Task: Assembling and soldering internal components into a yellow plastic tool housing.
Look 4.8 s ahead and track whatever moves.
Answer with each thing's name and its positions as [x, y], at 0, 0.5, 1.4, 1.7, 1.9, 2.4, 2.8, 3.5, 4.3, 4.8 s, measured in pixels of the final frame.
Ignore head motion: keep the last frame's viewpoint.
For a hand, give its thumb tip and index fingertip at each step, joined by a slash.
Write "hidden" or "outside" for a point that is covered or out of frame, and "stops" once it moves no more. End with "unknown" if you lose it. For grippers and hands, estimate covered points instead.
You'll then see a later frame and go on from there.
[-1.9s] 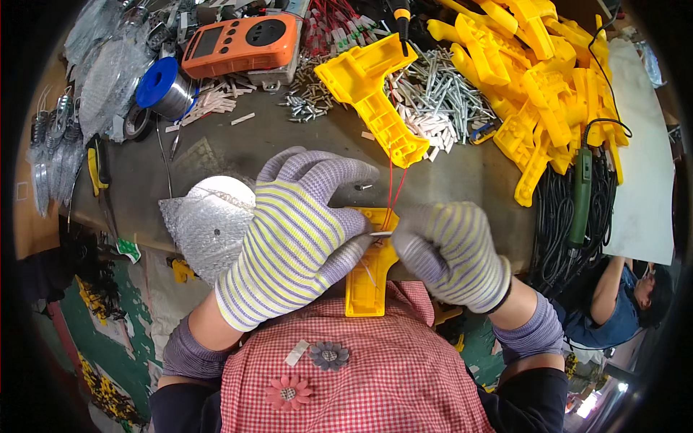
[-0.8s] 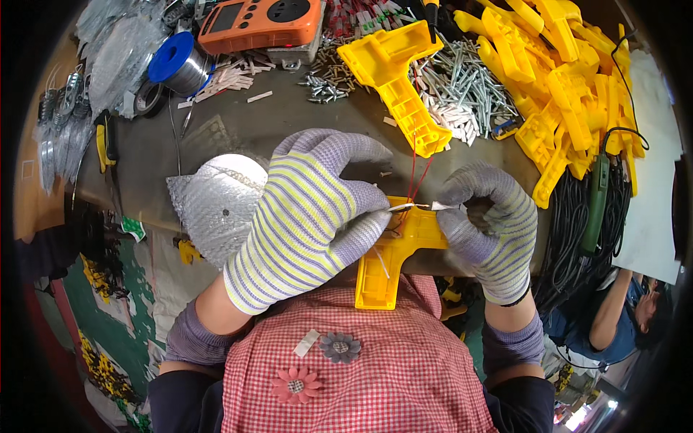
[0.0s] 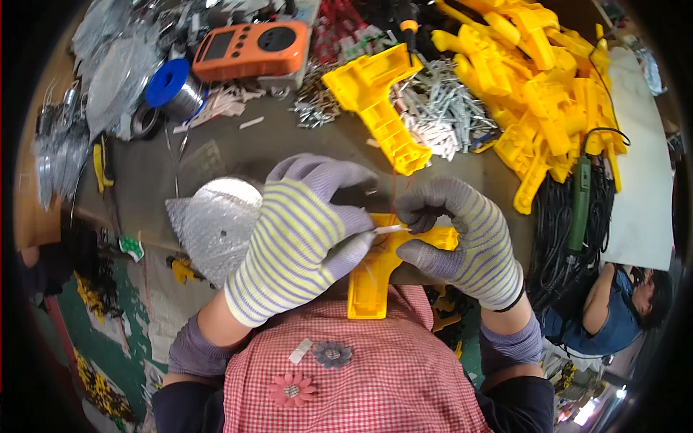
yellow tool housing with wires and bubble-wrapped heating plate: [379, 249] [394, 253] [404, 247] [397, 244] [382, 243] [345, 252] stops
bundled black power cord: hidden hidden [596, 246] [635, 210] [644, 241] [503, 125] [497, 127] [500, 155] [504, 141] [506, 144]
left hand: [358, 243]/[357, 226] [346, 243]/[344, 228] [349, 245]/[349, 192] [332, 249]/[329, 193] [302, 268]/[298, 207] [289, 275]/[304, 211] [250, 124]/[249, 108] [254, 120]/[257, 106] [386, 249]/[393, 215] [380, 239]/[386, 222]
right hand: [400, 243]/[400, 216] [407, 234]/[416, 217] [602, 235]/[612, 238] [642, 224]/[640, 230] [654, 248]/[647, 243] [510, 133]/[496, 121] [462, 288]/[459, 278] [443, 292]/[429, 269] [412, 236]/[413, 223] [413, 247]/[423, 241]

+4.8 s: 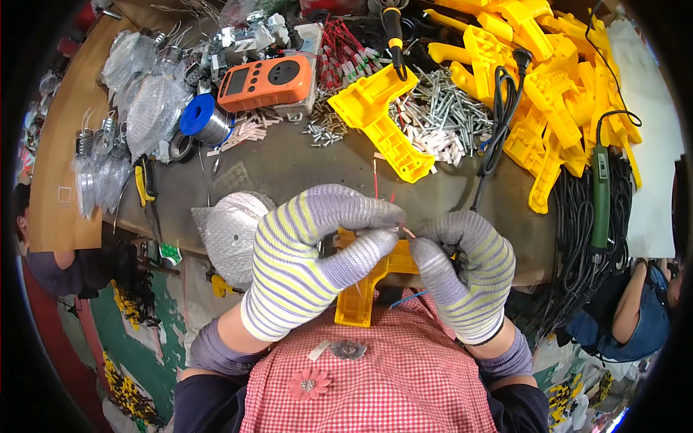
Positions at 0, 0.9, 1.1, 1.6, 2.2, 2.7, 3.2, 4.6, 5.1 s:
bundled black power cord: [496, 139] [491, 140] [491, 136] [493, 141] [494, 139] [493, 140] [492, 137] [495, 134] [474, 137]
small white insulating sleeve: [397, 229] [396, 250] hidden hidden hidden hidden hidden hidden hidden
left hand: [379, 238]/[383, 221] [374, 252]/[371, 240] [377, 258]/[381, 248] [381, 266]/[381, 254] [400, 279]/[405, 266] [394, 269]/[402, 247] [400, 288]/[402, 280] [347, 284]/[351, 278] [339, 262]/[343, 246]
right hand: [412, 246]/[422, 240] [406, 258]/[416, 243] [404, 260]/[416, 246] [412, 266]/[411, 243] [428, 269]/[418, 207] [431, 269]/[417, 203] [425, 283]/[391, 215] [375, 212]/[384, 201] [366, 276]/[374, 265]

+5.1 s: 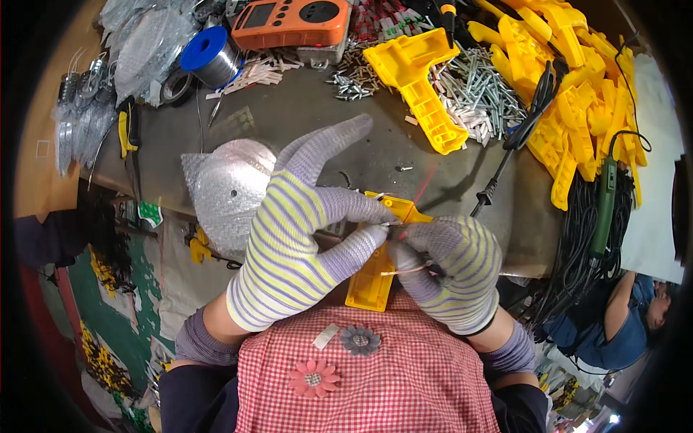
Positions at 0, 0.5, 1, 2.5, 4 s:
yellow tool housing with wires and bubble-wrapped heating plate: [379, 233] [373, 264] [375, 238] [382, 213] [384, 258]
left hand: [364, 234]/[371, 216] [369, 229]/[381, 208] [383, 247]/[388, 227] [395, 258]/[405, 240] [381, 243]/[378, 227]
right hand: [391, 252]/[404, 240] [381, 249]/[397, 229] [415, 254]/[417, 235] [430, 254]/[441, 233] [417, 250]/[421, 227]

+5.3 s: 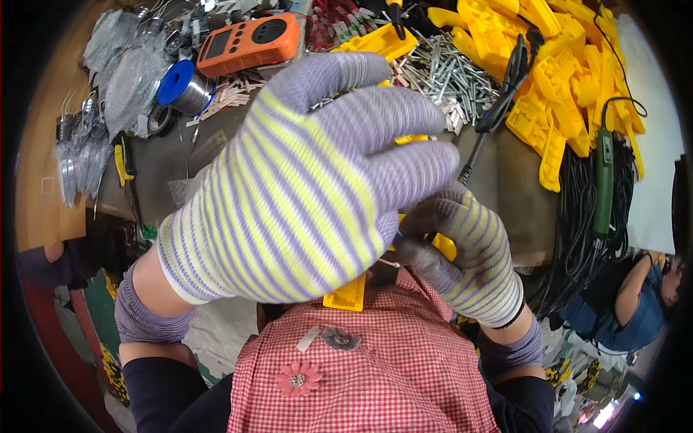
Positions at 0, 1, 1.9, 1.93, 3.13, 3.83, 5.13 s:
bundled black power cord: [499, 106] [496, 104] [494, 91] [492, 90] [501, 64] stops
thin length of solder wire: [183, 149] [183, 149] [183, 149] [183, 149] [183, 149] [176, 161] [350, 126]
left hand: [381, 215]/[411, 174] [393, 193]/[394, 135] [400, 214]/[463, 126] [399, 216]/[460, 127] [167, 229]/[159, 224] [122, 153]/[124, 143] [306, 126]/[308, 116]
right hand: [401, 250]/[410, 233] [400, 226]/[418, 218] [436, 211]/[446, 202] [436, 220]/[445, 214] [459, 241]/[456, 222] [491, 198]/[488, 168] [385, 118]/[389, 120]

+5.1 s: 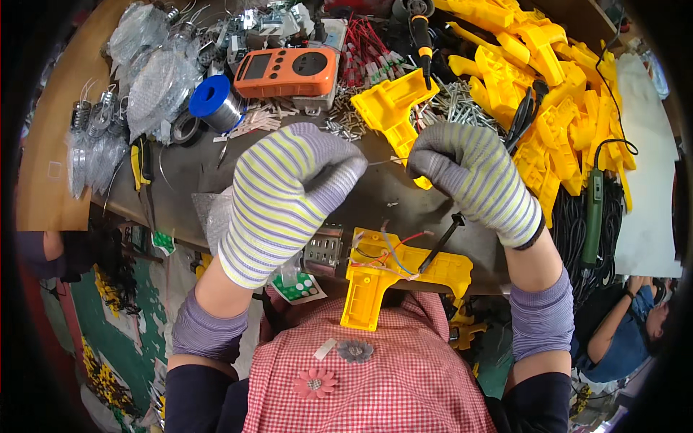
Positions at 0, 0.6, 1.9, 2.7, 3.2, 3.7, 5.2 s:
bundled black power cord: [520, 124] [520, 124] [520, 124] [520, 124] [520, 124] [520, 124] [504, 146]
black and orange soldering iron: [421, 36] [419, 42] [492, 188] [509, 159] [480, 167] [497, 169] [426, 36]
thin length of solder wire: [374, 163] [331, 214] [317, 209] [234, 214] [240, 215] [224, 206] [228, 210]
left hand: [346, 163]/[349, 154] [308, 220]/[312, 204] [337, 224]/[320, 206] [339, 271]/[318, 253] [339, 269]/[325, 254] [324, 236]/[318, 226] [351, 292]/[361, 277]
right hand: [412, 162]/[413, 163] [425, 55]/[410, 34] [551, 154]/[528, 153] [550, 81]/[519, 86] [522, 88]/[502, 91] [538, 92]/[518, 101] [424, 287]/[434, 266]

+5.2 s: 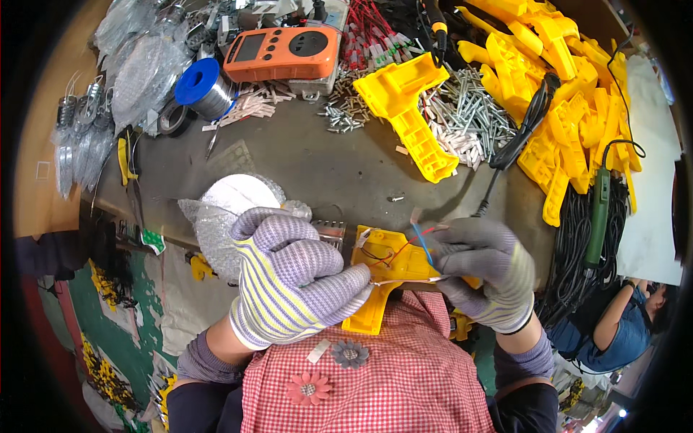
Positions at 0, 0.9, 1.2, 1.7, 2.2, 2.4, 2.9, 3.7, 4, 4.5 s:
bundled black power cord: [518, 139] [500, 139] [497, 139] [499, 135] [501, 140] [509, 136] [527, 144] [524, 149] [529, 153] [529, 153]
small white insulating sleeve: [376, 284] [400, 270] [405, 276] [397, 268] [409, 260] [397, 262] [394, 287] [394, 287] hidden hidden
left hand: [352, 293]/[363, 280] [380, 288]/[379, 256] [379, 291]/[379, 270] [378, 283]/[369, 268] [381, 281]/[380, 258] [367, 279]/[365, 259] [380, 235]/[379, 207] [412, 237]/[414, 219] [417, 255]/[414, 237] [426, 260]/[419, 244]
right hand: [429, 287]/[441, 266] [410, 285]/[417, 262] [412, 282]/[420, 266] [408, 277]/[415, 260] [410, 275]/[419, 256] [419, 284]/[430, 255] [439, 284]/[446, 281] [422, 278]/[440, 257] [458, 244]/[456, 225] [474, 247]/[468, 234]

